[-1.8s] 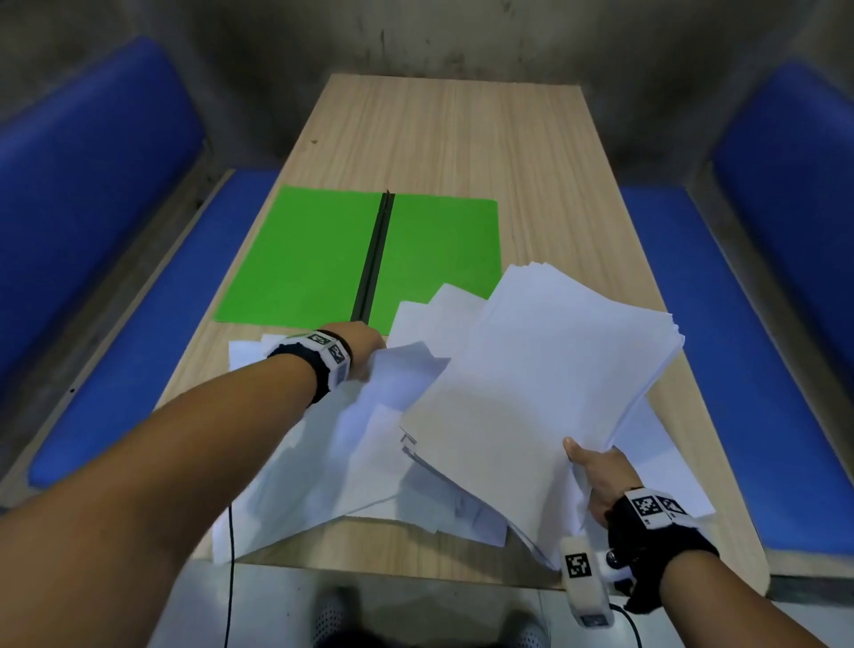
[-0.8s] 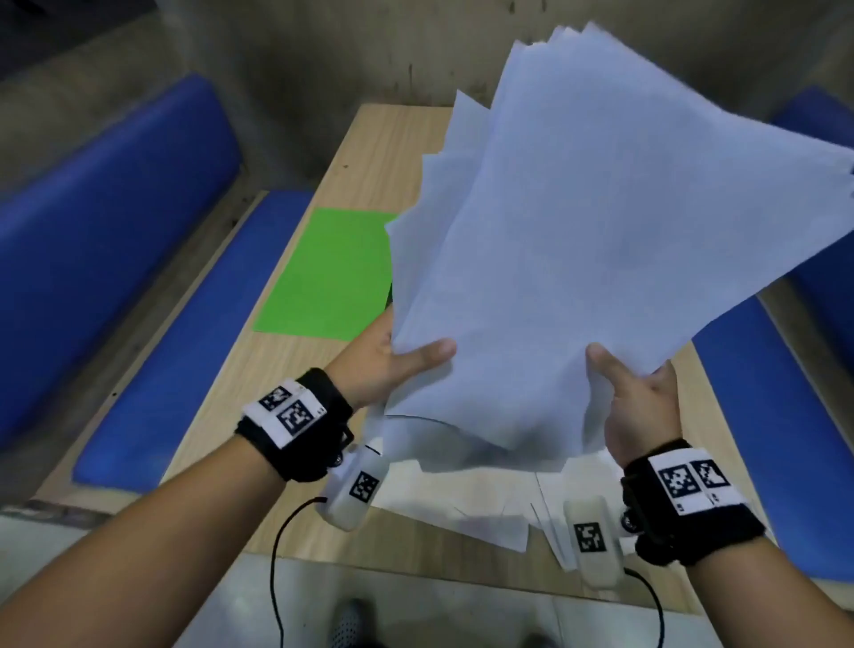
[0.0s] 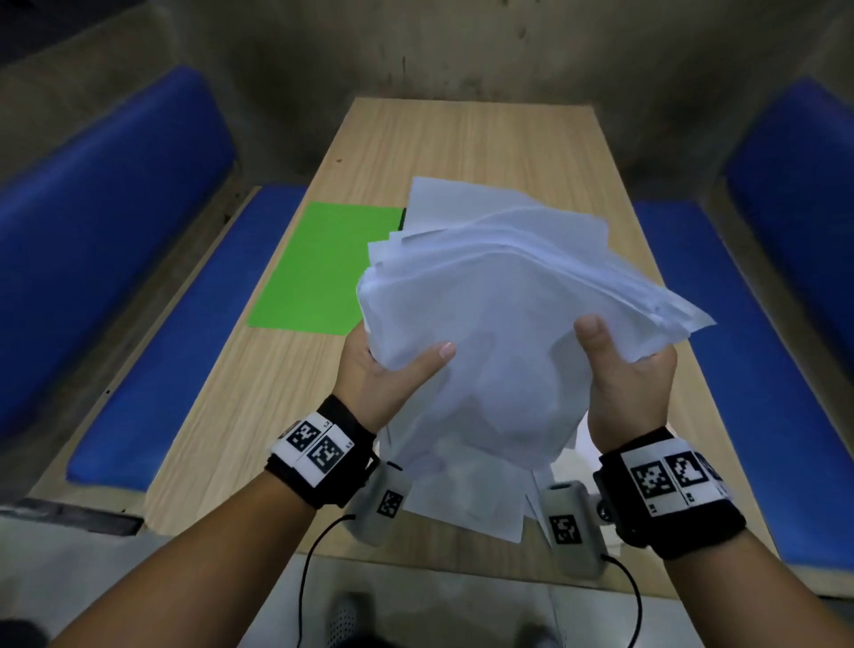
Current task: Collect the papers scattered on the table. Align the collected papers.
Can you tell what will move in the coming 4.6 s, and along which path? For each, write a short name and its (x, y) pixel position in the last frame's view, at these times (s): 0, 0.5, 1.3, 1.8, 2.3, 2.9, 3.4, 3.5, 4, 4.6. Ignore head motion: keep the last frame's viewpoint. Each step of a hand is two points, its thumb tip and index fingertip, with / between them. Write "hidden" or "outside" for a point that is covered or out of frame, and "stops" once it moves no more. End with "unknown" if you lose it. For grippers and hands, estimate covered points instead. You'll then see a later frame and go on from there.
stack of white papers: (504, 321) (492, 339) (414, 361) (480, 420) (485, 418) (483, 422) (479, 428) (479, 430) (487, 419) (482, 419)
left hand: (447, 354)/(436, 313) (433, 316)/(370, 253) (355, 342)/(358, 355) (398, 400)/(373, 384) (424, 393)/(394, 377) (422, 401)/(403, 374) (387, 389)/(396, 388) (382, 397)/(395, 395) (393, 389)/(392, 408) (432, 398)/(411, 386)
right hand: (568, 317)/(583, 303) (576, 306)/(661, 235) (536, 422)/(564, 402) (562, 431)/(597, 418) (533, 423)/(550, 430) (536, 407)/(562, 403) (538, 440)/(541, 432) (543, 440)/(546, 431) (542, 434)/(571, 419) (521, 429)/(566, 402)

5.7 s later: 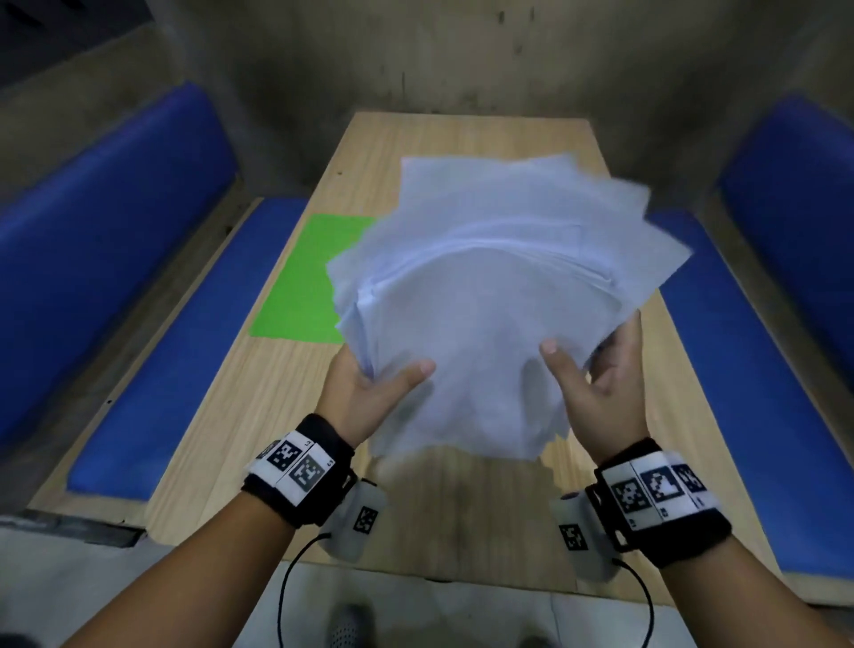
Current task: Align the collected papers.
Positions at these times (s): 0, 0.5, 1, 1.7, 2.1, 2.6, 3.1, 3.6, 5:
stack of white papers: (487, 307) (480, 348) (475, 348) (478, 353) (481, 355) (478, 353) (485, 356) (479, 344) (494, 328)
left hand: (427, 364)/(413, 325) (416, 347)/(393, 294) (390, 361)/(379, 326) (383, 351)/(383, 317) (386, 356)/(385, 321) (390, 362)/(384, 321) (400, 347)/(383, 304) (400, 315)/(327, 243) (366, 334)/(367, 294)
right hand: (545, 340)/(590, 293) (568, 321)/(606, 279) (550, 368)/(551, 349) (565, 393)/(546, 396) (548, 412)/(531, 404) (543, 374)/(560, 328) (558, 364)/(596, 315) (551, 355)/(573, 306) (598, 355)/(601, 335)

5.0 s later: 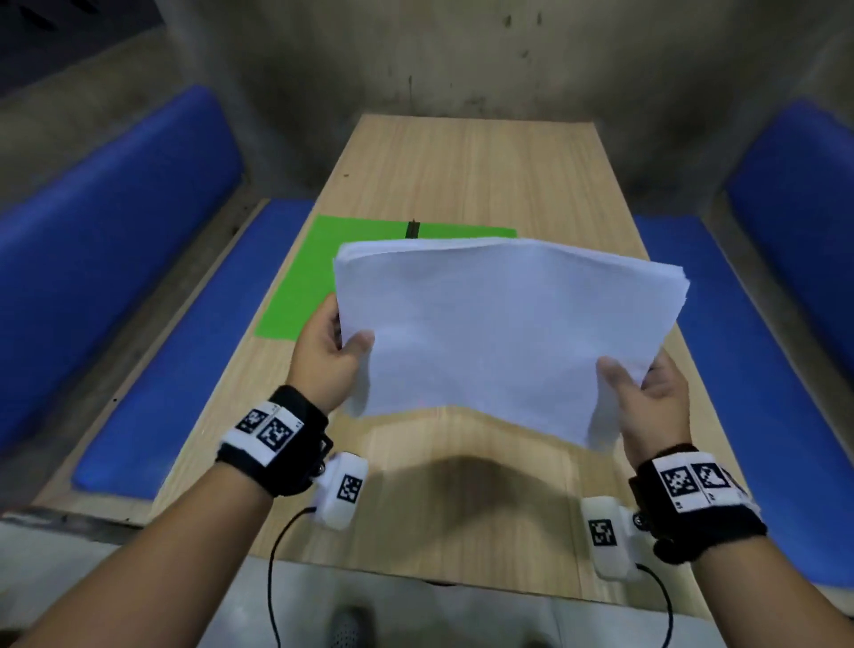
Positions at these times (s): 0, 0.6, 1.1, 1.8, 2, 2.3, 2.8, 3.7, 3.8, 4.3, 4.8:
stack of white papers: (500, 331) (486, 371) (486, 363) (485, 365) (485, 364) (485, 359) (486, 377) (478, 374) (479, 375) (486, 376) (494, 355)
left hand: (372, 336)/(374, 297) (378, 344)/(343, 326) (369, 301)/(348, 294) (347, 292)/(359, 290) (370, 332)/(341, 288) (364, 353)/(371, 326) (359, 371)/(365, 356) (347, 313)/(345, 305) (344, 310)/(350, 305) (472, 345)/(474, 280) (480, 307)/(487, 304)
right hand: (605, 360)/(608, 340) (595, 354)/(606, 354) (611, 328)/(612, 340) (610, 330)/(613, 333) (588, 379)/(611, 341) (590, 370)/(589, 349) (601, 387)/(594, 359) (616, 343)/(609, 354) (616, 343)/(606, 354) (583, 374)/(597, 365) (599, 360)/(641, 337)

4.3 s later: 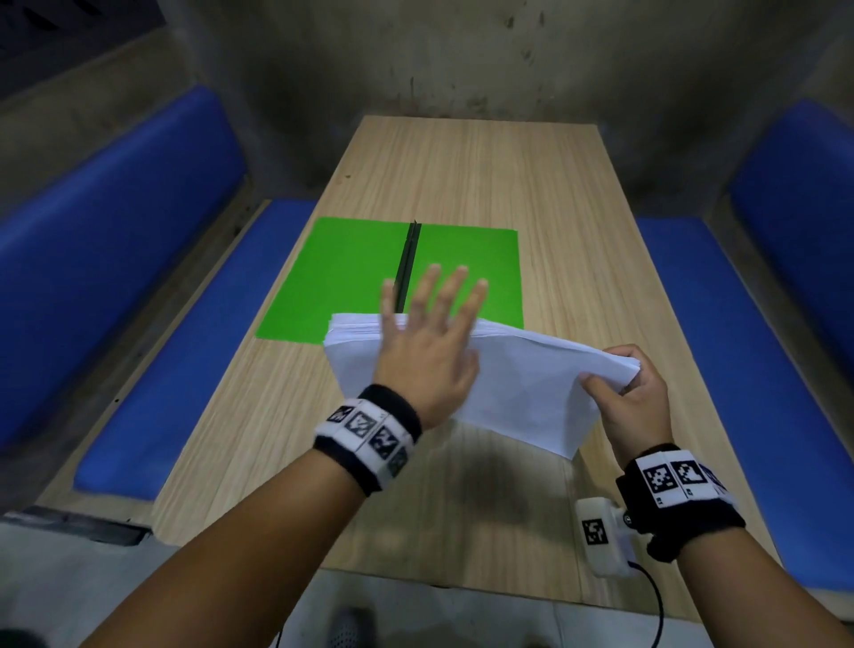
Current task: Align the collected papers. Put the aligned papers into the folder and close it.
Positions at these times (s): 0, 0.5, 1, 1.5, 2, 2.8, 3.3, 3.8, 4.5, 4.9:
stack of white papers: (487, 378) (495, 358) (505, 326) (492, 341) (489, 346) (489, 342) (494, 361) (491, 354) (506, 425) (518, 416)
left hand: (473, 348)/(475, 283) (480, 309)/(488, 306) (425, 334)/(425, 291) (417, 354)/(388, 313) (401, 297)/(406, 261) (405, 345)/(405, 312) (406, 396)/(405, 347) (417, 354)/(414, 311) (387, 337)/(379, 313) (383, 337)/(391, 313)
right hand: (584, 376)/(598, 368) (600, 363)/(643, 339) (575, 326)/(582, 293) (560, 342)/(588, 314) (589, 310)/(593, 259) (569, 345)/(565, 327) (555, 389)/(564, 341) (562, 368)/(557, 335) (556, 482)/(561, 441) (568, 479)/(570, 443)

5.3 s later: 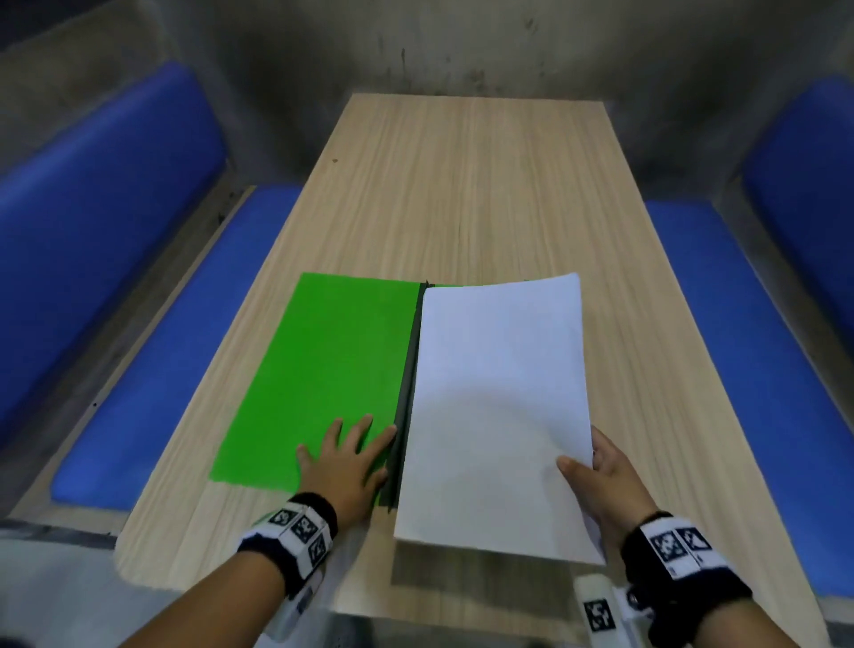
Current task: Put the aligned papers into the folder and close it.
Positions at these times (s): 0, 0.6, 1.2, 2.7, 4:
stack of white papers: (499, 412) (492, 427) (498, 431) hidden hidden
green folder with black spine: (404, 387) (399, 463) (411, 457) (538, 485) (593, 306)
left hand: (388, 465)/(394, 423) (389, 529)/(394, 475) (270, 461)/(236, 447) (438, 482)/(436, 471) (511, 366)/(480, 355)
right hand: (561, 464)/(549, 427) (554, 472)/(546, 439) (579, 477)/(596, 450) (565, 522)/(576, 454) (617, 386)/(635, 372)

